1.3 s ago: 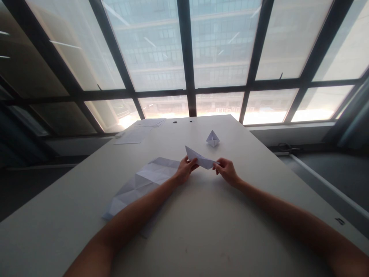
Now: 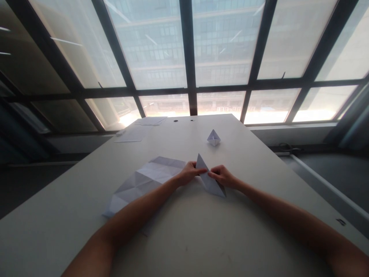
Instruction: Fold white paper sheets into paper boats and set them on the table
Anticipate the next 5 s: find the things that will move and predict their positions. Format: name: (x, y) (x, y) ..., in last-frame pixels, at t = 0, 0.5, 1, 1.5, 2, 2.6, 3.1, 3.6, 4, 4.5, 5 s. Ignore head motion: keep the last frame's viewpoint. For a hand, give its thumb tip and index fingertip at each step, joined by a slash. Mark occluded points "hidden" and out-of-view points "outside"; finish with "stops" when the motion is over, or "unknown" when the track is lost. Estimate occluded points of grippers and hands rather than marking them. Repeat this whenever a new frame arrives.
white folded paper boat: (209, 177) (211, 183) (212, 178) (211, 170) (211, 169) (210, 173) (207, 171) (207, 166) (207, 165) (208, 167) (208, 170)
left hand: (207, 170)/(208, 169) (203, 162)/(204, 166) (207, 169)/(208, 171) (210, 175)/(209, 174) (211, 178)/(209, 178) (209, 168)/(207, 167) (205, 168)/(207, 162) (207, 171)/(208, 168) (204, 167)/(205, 166) (201, 169)/(201, 157) (204, 170)/(206, 169)
right hand: (208, 174)/(216, 179) (209, 177)/(218, 180) (210, 172)/(217, 179) (212, 167)/(216, 175) (213, 164)/(217, 172) (209, 168)/(215, 175) (210, 168)/(214, 175) (214, 167)/(216, 171) (215, 165)/(217, 170) (214, 167)/(215, 163) (216, 169)/(215, 165)

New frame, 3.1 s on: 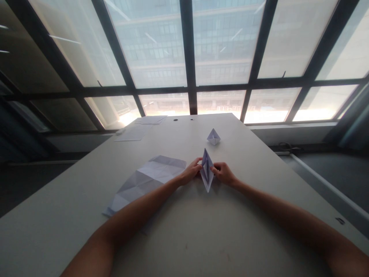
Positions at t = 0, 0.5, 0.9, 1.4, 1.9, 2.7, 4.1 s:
white folded paper boat: (207, 170) (207, 165) (207, 164) (208, 166) (208, 169) (207, 168) (231, 135)
left hand: (205, 167)/(207, 161) (207, 170)/(208, 167) (204, 166)/(205, 165) (202, 168)/(201, 156) (204, 169)/(206, 168) (195, 158)/(197, 162) (196, 159)/(196, 166)
right hand: (210, 168)/(214, 174) (214, 166)/(216, 170) (215, 164)/(217, 169) (215, 166)/(215, 162) (216, 168)/(215, 164) (211, 164)/(213, 168) (230, 134)/(231, 132)

